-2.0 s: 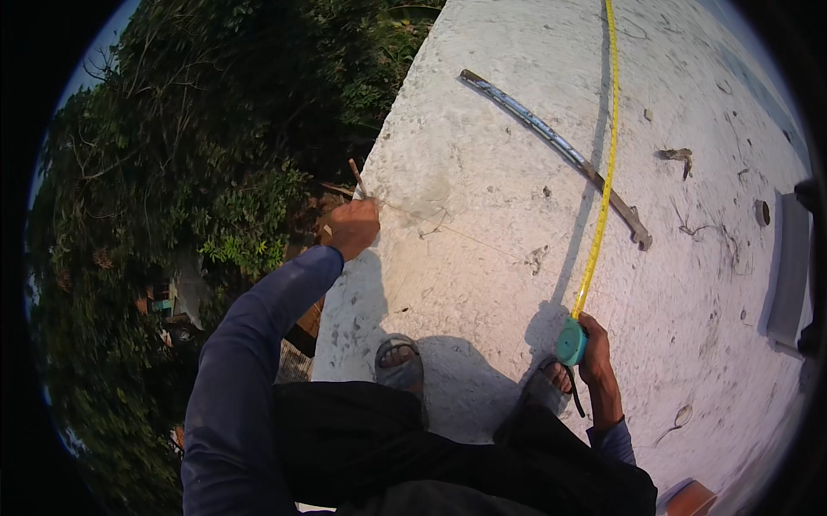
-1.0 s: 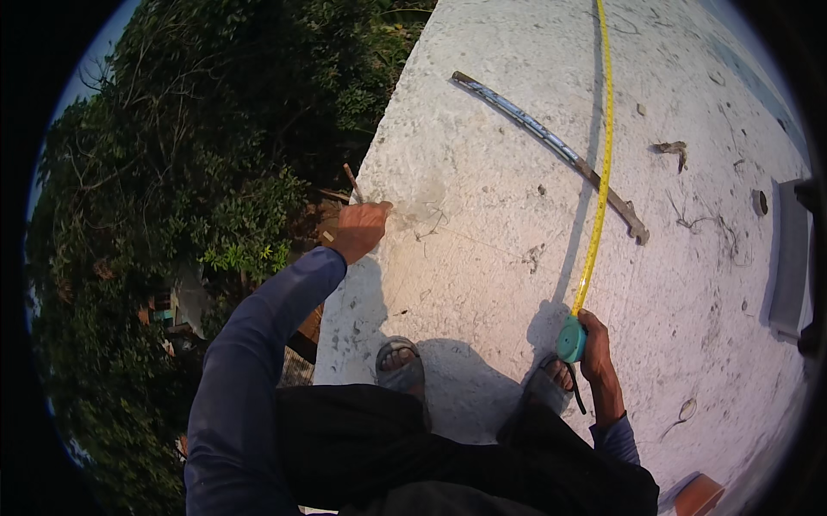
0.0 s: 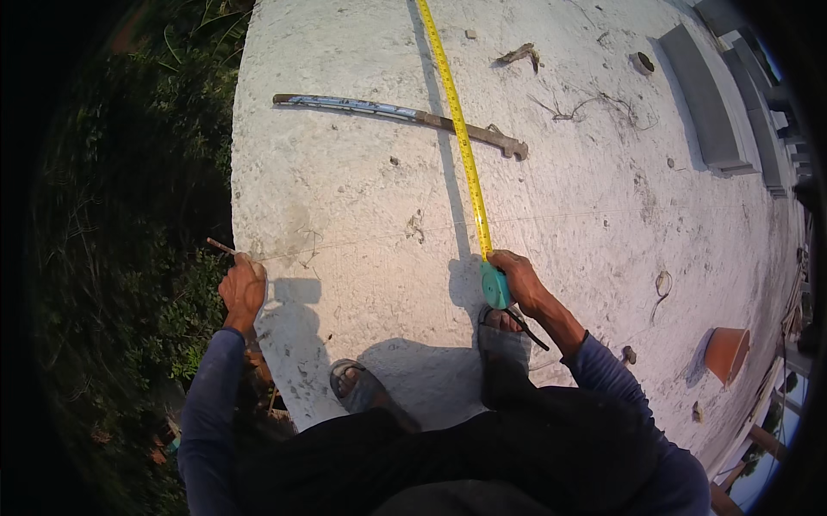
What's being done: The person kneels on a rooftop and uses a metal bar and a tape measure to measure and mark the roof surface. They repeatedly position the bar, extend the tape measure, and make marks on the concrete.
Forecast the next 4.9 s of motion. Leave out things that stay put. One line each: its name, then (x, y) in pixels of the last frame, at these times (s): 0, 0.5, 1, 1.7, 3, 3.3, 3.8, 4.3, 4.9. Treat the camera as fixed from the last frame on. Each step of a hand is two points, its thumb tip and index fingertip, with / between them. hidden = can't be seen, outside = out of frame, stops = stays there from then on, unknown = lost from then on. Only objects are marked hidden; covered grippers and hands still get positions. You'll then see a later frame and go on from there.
teal and pink tape measure: (495, 285) (495, 285) (494, 287) (505, 289) (490, 294) (486, 295) (491, 289) (497, 268) (495, 231)
thin string line: (349, 245) (357, 244) (351, 241) (295, 237) (347, 236) (346, 237) (312, 253) (308, 250) hidden
left hand: (257, 265)/(246, 263) (252, 265)/(240, 265) (243, 261)/(246, 263) (199, 231)/(194, 220) (233, 263)/(228, 257) (235, 264)/(231, 258) (239, 264)/(237, 259) (236, 255)/(234, 245) (215, 234)/(215, 237)
right hand: (492, 255)/(487, 267) (490, 256)/(487, 265) (491, 257)/(487, 261) (503, 255)/(497, 268) (481, 261)/(493, 269) (479, 261)/(494, 265) (484, 256)/(490, 261) (495, 236)/(484, 239) (497, 188)/(480, 202)

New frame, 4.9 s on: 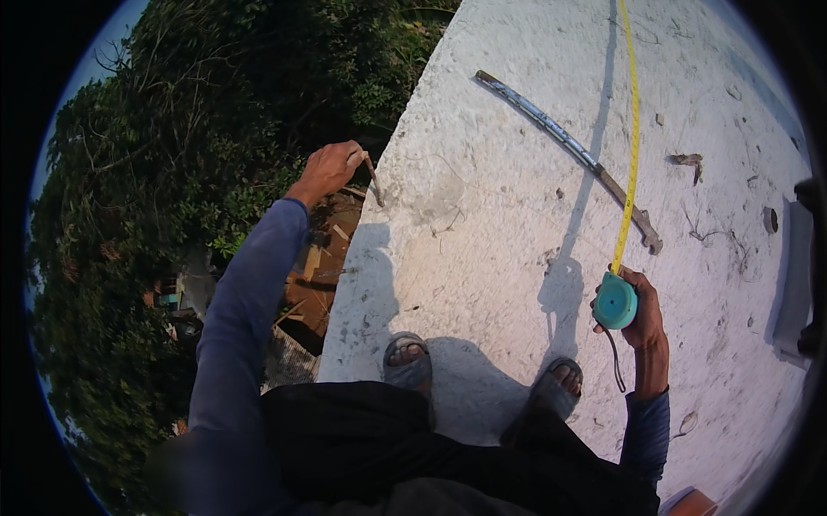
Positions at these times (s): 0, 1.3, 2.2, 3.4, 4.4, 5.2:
teal and pink tape measure: (615, 302) (602, 375) (590, 408) stops
long blue metal bending bar: (578, 151) hidden (554, 128) (283, 319) (277, 299) (278, 296)
left hand: (364, 154)/(360, 157) (348, 175)/(342, 175) (332, 184)/(332, 188) (149, 420)/(180, 401) (155, 420)/(179, 401) (159, 378)/(190, 379)
right hand: (634, 267)/(613, 271) (616, 355)/(614, 351) (615, 194)/(620, 173) (333, 270)/(321, 256) (312, 271)/(313, 251) (315, 275)/(316, 252)

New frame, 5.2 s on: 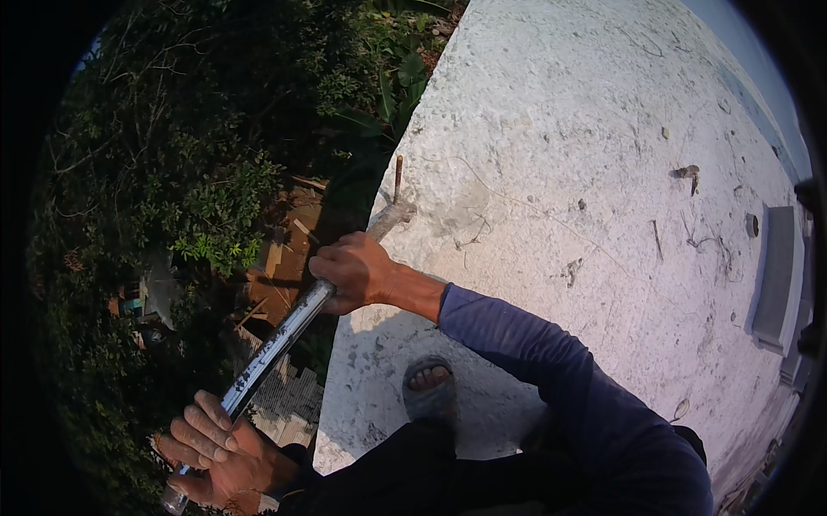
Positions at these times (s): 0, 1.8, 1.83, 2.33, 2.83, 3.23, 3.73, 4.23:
long blue metal bending bar: (287, 333) (281, 328) (280, 326) (242, 201) (244, 137) (228, 231) (493, 359) (513, 331)
left hand: (173, 481)/(209, 469) (138, 455)/(191, 470) (132, 447)/(185, 465) unknown
right hand: (326, 301)/(327, 273) (332, 280)/(335, 259) (330, 276)/(334, 256) (307, 212)/(328, 200) (304, 189)/(328, 183) (316, 219)/(324, 204) (534, 371)/(552, 356) (545, 353)/(555, 339)

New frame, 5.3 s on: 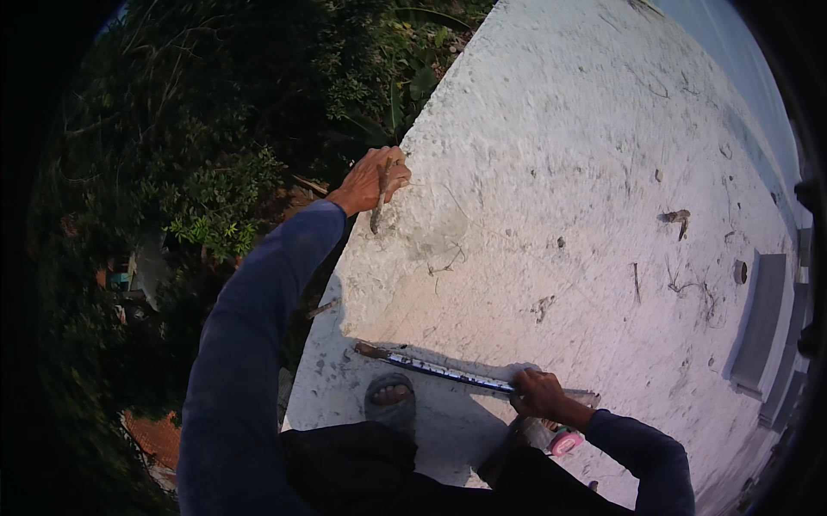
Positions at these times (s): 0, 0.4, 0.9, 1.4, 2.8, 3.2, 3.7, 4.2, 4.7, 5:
thin string line: (450, 196) (450, 211) (426, 236) (446, 246) (472, 289) (467, 286) (492, 320) hidden hidden hidden
left hand: (404, 181)/(402, 178) (381, 171)/(382, 164) (348, 202)/(343, 193) (343, 199)/(340, 192) (356, 209)/(355, 219) (352, 199)/(356, 202) (360, 198)/(364, 201) (358, 192)/(360, 197) (383, 196)/(385, 201) (370, 206)/(368, 209)
right hand: (512, 397)/(520, 383) (511, 397)/(520, 380) (511, 396)/(519, 378) (516, 391)/(518, 384) (357, 217)/(363, 219) (358, 221)/(366, 219) (534, 397)/(546, 383) (535, 438)/(560, 419) (539, 439)/(570, 419) (543, 440)/(569, 424)

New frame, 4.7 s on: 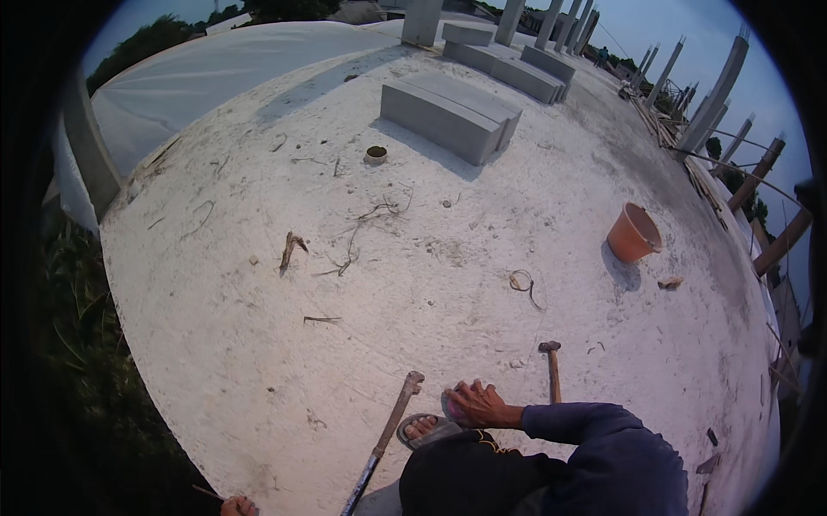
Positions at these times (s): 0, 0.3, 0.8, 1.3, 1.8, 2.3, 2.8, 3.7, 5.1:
teal and pink tape measure: (455, 408) (456, 406) (300, 454) (255, 510) (269, 482) (356, 433) (310, 514) (598, 370) (448, 408)
thin string line: hidden hidden (276, 461) (273, 451) (271, 441) (280, 450) (288, 448) (293, 442) (296, 445)
left hand: (232, 489)/(235, 490) (238, 500)/(239, 503) (240, 495)/(243, 494) (251, 503)/(250, 500) (243, 493)/(246, 491) (239, 494)/(245, 494) (236, 496)/(241, 489) (231, 490)/(231, 483) (240, 492)/(249, 493)
right hand: (463, 419)/(448, 390) (463, 417)/(454, 390) (293, 461)/(278, 440) outside/(244, 496) (282, 489)/(258, 473) (360, 437)/(346, 427) outside/(299, 507) (607, 352)/(600, 354) (446, 404)/(436, 403)

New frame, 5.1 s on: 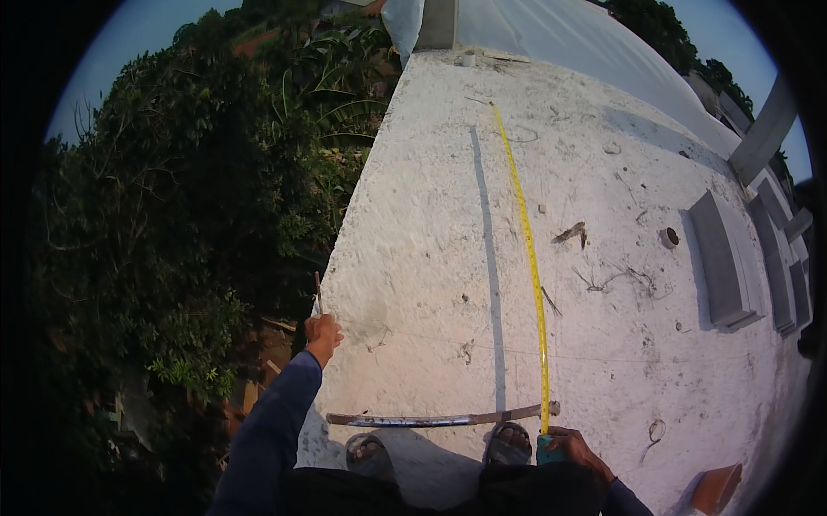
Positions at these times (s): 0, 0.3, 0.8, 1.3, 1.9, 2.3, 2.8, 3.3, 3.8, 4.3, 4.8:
teal and pink tape measure: (549, 450) (536, 443) (517, 404) (555, 466) (532, 224) (514, 215) (512, 288) (502, 408) (487, 409) stops
thin string line: (413, 342) (411, 338) hidden hidden hidden hidden (420, 337) (393, 334) (396, 337) (382, 336) (376, 333)
left hand: (329, 313)/(331, 321) (333, 326)/(332, 342) (526, 321)/(523, 332) (541, 167)/(539, 176) (441, 301)/(436, 303) (406, 309)/(403, 308) (371, 324)/(367, 334) (301, 327)/(290, 314) (311, 325)/(309, 310) (311, 325)/(313, 313) (310, 331)/(311, 320)
right hand: (551, 446)/(542, 437) (539, 430)/(530, 425) (519, 380)/(510, 380) (536, 453)/(531, 444) (528, 202)/(531, 215) (507, 190)/(510, 202) (510, 264)/(505, 281) (502, 384)/(501, 387) (484, 384)/(493, 388) stops

